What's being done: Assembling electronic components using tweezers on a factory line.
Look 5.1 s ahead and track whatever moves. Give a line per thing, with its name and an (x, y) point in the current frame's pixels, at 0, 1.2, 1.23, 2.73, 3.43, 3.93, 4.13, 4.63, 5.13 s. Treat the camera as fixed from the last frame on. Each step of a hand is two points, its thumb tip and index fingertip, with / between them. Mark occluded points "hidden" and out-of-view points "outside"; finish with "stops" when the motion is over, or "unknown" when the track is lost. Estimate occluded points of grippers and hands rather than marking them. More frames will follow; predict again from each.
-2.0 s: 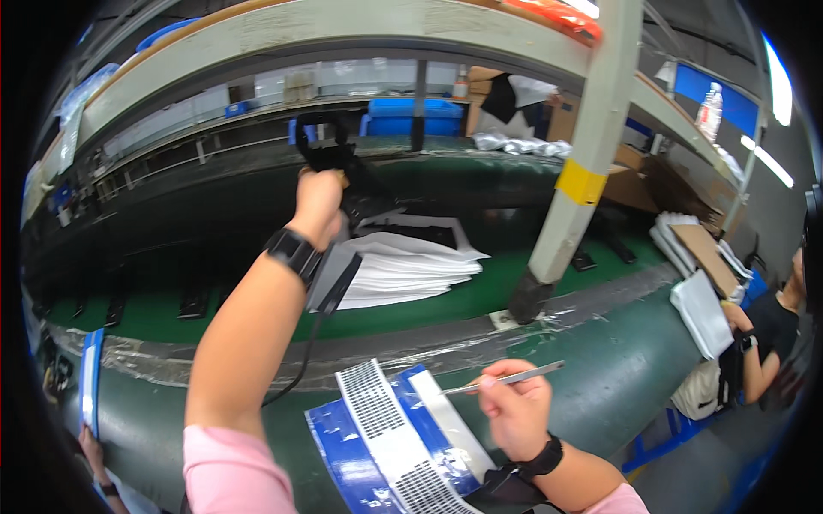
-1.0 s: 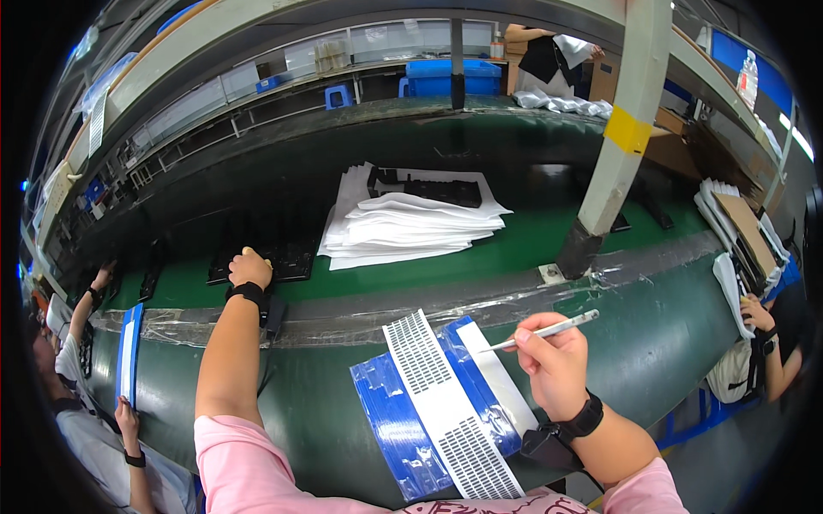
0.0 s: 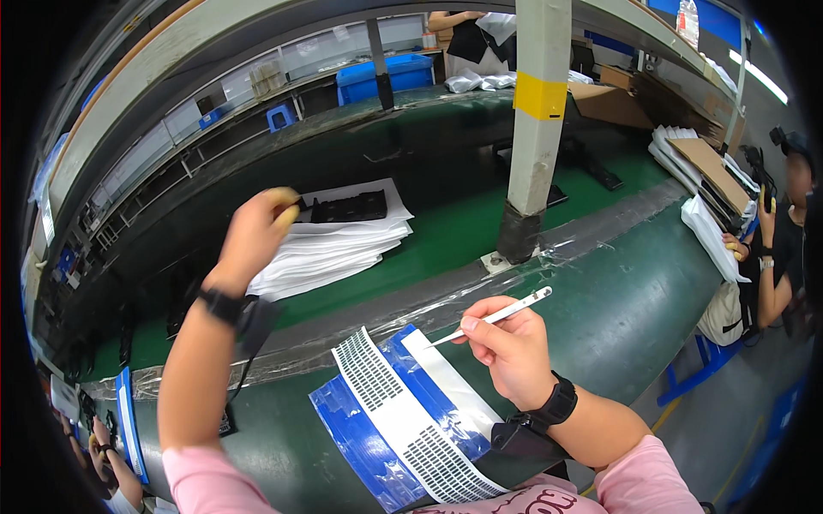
metal tweezers: (492, 317) (323, 237) (305, 236) hidden (463, 349) (430, 379) (421, 381) (416, 359) (409, 379)
black plastic housing: (337, 208) (263, 234) (258, 237) (309, 267) (283, 399) (207, 410) (202, 429) (254, 409) (271, 404)
black plastic housing: hidden (211, 290) (208, 292) (210, 313) stops
left hand: (290, 220)/(288, 203) (197, 300)/(195, 295) (197, 293)/(196, 290) (297, 311)/(308, 289) (272, 396)/(268, 367) (186, 407)/(195, 403) (184, 434)/(189, 426) (218, 404)/(231, 388) (267, 400)/(280, 380)
right hand: (468, 323)/(468, 316) (336, 243)/(330, 240) (326, 238)/(319, 234) (387, 309)/(384, 306) (435, 339)/(423, 384) (417, 381)/(411, 386) (403, 386)/(401, 388) (399, 369)/(402, 365) (400, 379)/(399, 377)

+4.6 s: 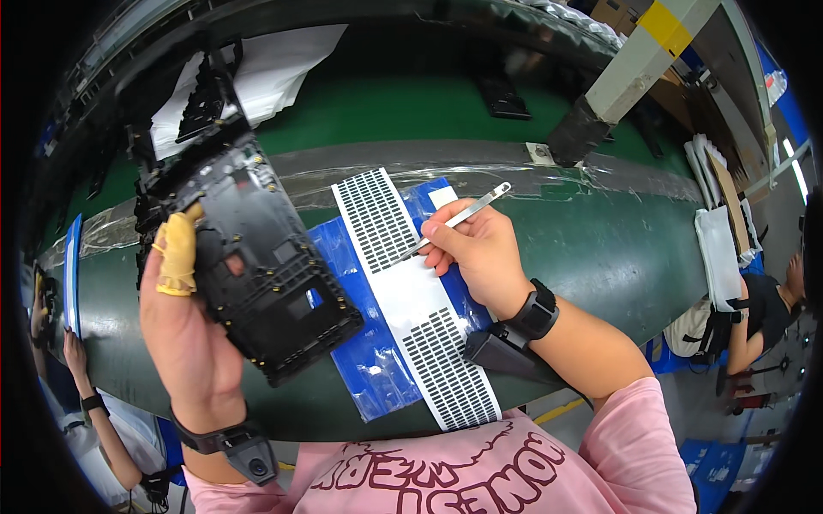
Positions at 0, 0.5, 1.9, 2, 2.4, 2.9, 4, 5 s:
metal tweezers: (453, 221) (456, 238) (458, 291) (459, 291) (463, 216) (450, 227) (444, 278) (500, 228)
black plastic housing: (242, 225) (295, 227) (359, 259) (359, 255) (237, 207) (240, 225) (372, 276) (370, 283)
left hand: (176, 226)/(202, 203) (251, 229)/(276, 203) (353, 310)/(327, 238) (366, 335)/(326, 235) (251, 282)/(205, 195) (172, 256)/(195, 219) (319, 279)/(338, 245) (314, 289)/(338, 252)
right hand: (430, 226)/(432, 224) (446, 235)/(442, 232) (438, 301)/(437, 280) (437, 300)/(436, 278) (441, 218)/(440, 211) (427, 229)/(428, 224) (426, 281)/(424, 266) unknown

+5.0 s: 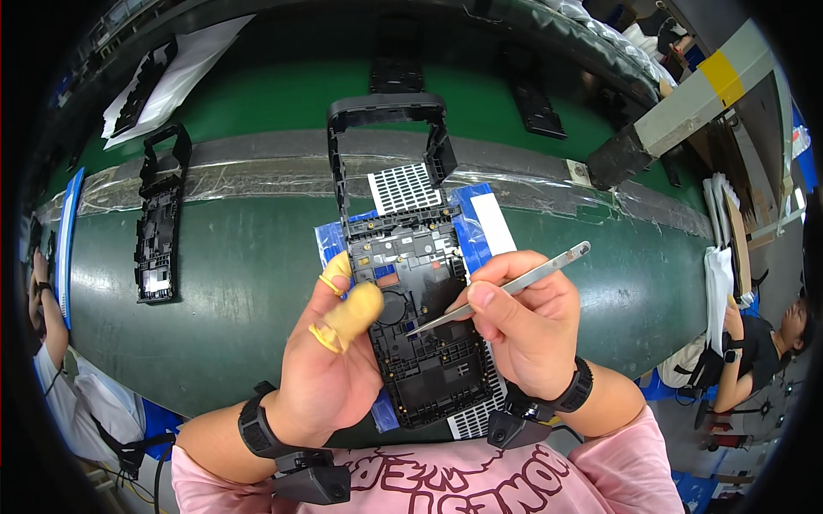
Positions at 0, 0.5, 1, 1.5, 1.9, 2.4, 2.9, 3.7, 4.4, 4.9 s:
metal tweezers: (559, 243) (581, 224) (527, 230) (515, 216) (544, 240) (519, 284) (519, 282) (520, 219) (533, 241) (519, 275)
black plastic housing: (409, 280) (335, 83) (183, 67) stops
black plastic housing: (397, 62) (397, 62) (361, 62) (270, 71) (375, 222) (425, 245) (423, 243) (351, 180) (380, 224) (437, 254)
left hand: (366, 283)/(390, 244) (311, 97)/(323, 67) (339, 60)/(322, 59) (202, 82)/(224, 65) (338, 217)/(350, 194) (395, 251)/(403, 219) (394, 253)/(396, 219) (327, 218)/(301, 157) (334, 213)/(362, 186) (388, 254)/(406, 220)

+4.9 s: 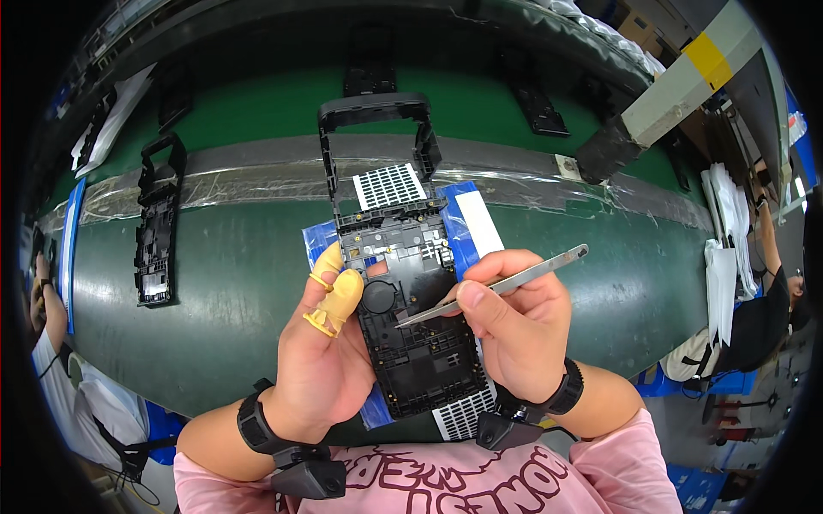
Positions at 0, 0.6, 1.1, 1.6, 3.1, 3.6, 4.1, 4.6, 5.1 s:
metal tweezers: (494, 288) (494, 294) (532, 257) (554, 233) (509, 296) (511, 295) (512, 294) (493, 222) (522, 244)
black plastic housing: (401, 270) (400, 278) (379, 255) (221, 90) (113, 125) stops
black plastic housing: (370, 64) (370, 64) (370, 64) (370, 64) (396, 249) (393, 250) (393, 238) (295, 206) (351, 246)
left hand: (349, 272)/(373, 233) (352, 285)/(369, 240) (353, 279)/(349, 215) (254, 73)/(242, 70) (353, 256)/(368, 215) (354, 256)/(367, 213) (408, 338)/(357, 204) (243, 213)/(248, 177) (301, 236)/(334, 204)
right hand: (471, 294)/(473, 269) (465, 301)/(470, 279) (518, 255)/(517, 242) (533, 231)/(532, 220) (478, 307)/(481, 277) unknown

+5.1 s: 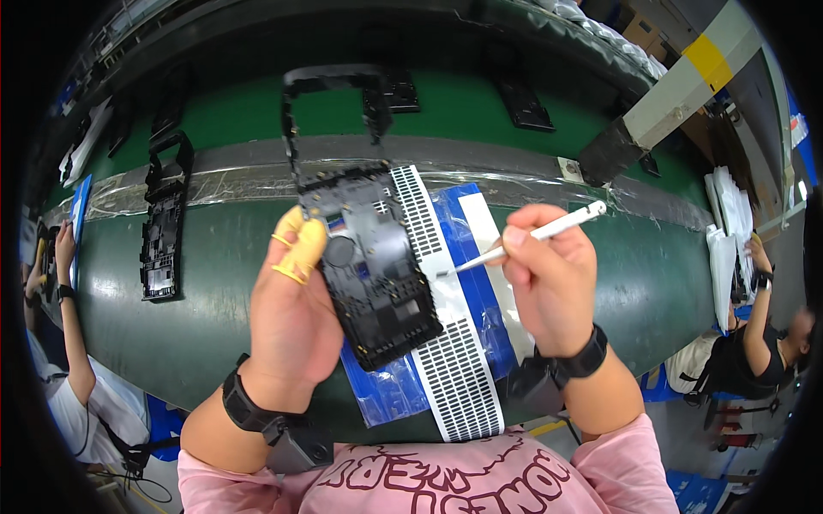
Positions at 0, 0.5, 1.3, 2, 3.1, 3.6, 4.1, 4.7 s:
metal tweezers: (525, 239) (509, 284) (508, 286) (571, 238) (503, 216) (533, 225) (521, 288) (520, 289)
black plastic housing: (360, 234) (418, 264) (419, 267) (254, 88) (222, 96) stops
black plastic housing: (393, 80) (393, 80) (393, 80) (393, 80) (308, 80) (374, 178) (404, 235) (399, 237)
left hand: (313, 223)/(345, 195) (362, 260)/(392, 234) (372, 270)/(386, 234) (240, 74)/(246, 74) (275, 79)/(275, 81) (281, 183)/(295, 158) (383, 269)/(388, 228) (384, 271)/(388, 227)
right hand: (514, 234)/(513, 216) (484, 289)/(489, 259) (478, 291)/(483, 266) (562, 227)/(561, 211) (479, 216)/(482, 204) (516, 224)/(514, 210) (494, 295)/(496, 266) (490, 298)/(494, 268)

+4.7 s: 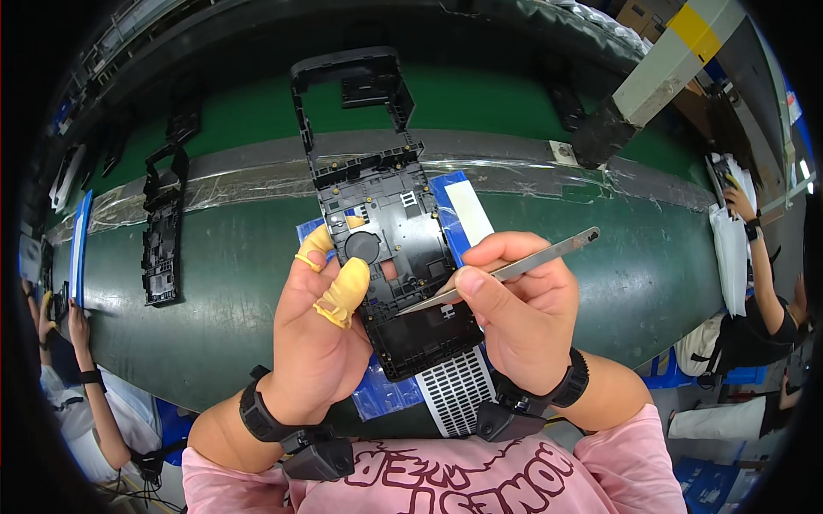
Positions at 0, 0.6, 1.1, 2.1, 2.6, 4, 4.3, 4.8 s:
metal tweezers: (502, 272) (496, 273) (503, 263) (504, 234) (485, 266) (505, 242) (551, 221) (480, 203)
black plastic housing: (383, 229) (373, 228) (358, 217) (327, 231) (388, 255) (374, 239) (329, 78) (329, 78)
black plastic housing: (366, 84) (366, 84) (366, 84) (366, 84) (366, 84) (366, 84) (366, 84) (234, 82)
left hand: (361, 261)/(367, 219) (353, 265)/(354, 221) (376, 302)/(330, 206) (289, 229)/(308, 203) (343, 257)/(370, 227) (382, 272)/(366, 201) (299, 68)/(283, 61) (208, 82)/(208, 86)
right hand: (471, 284)/(474, 253) (467, 284)/(470, 253) (484, 262)/(484, 233) (481, 236)/(481, 217) (459, 272)/(461, 247) (505, 233)/(508, 211) (543, 209)/(545, 192) (456, 207)/(457, 194)

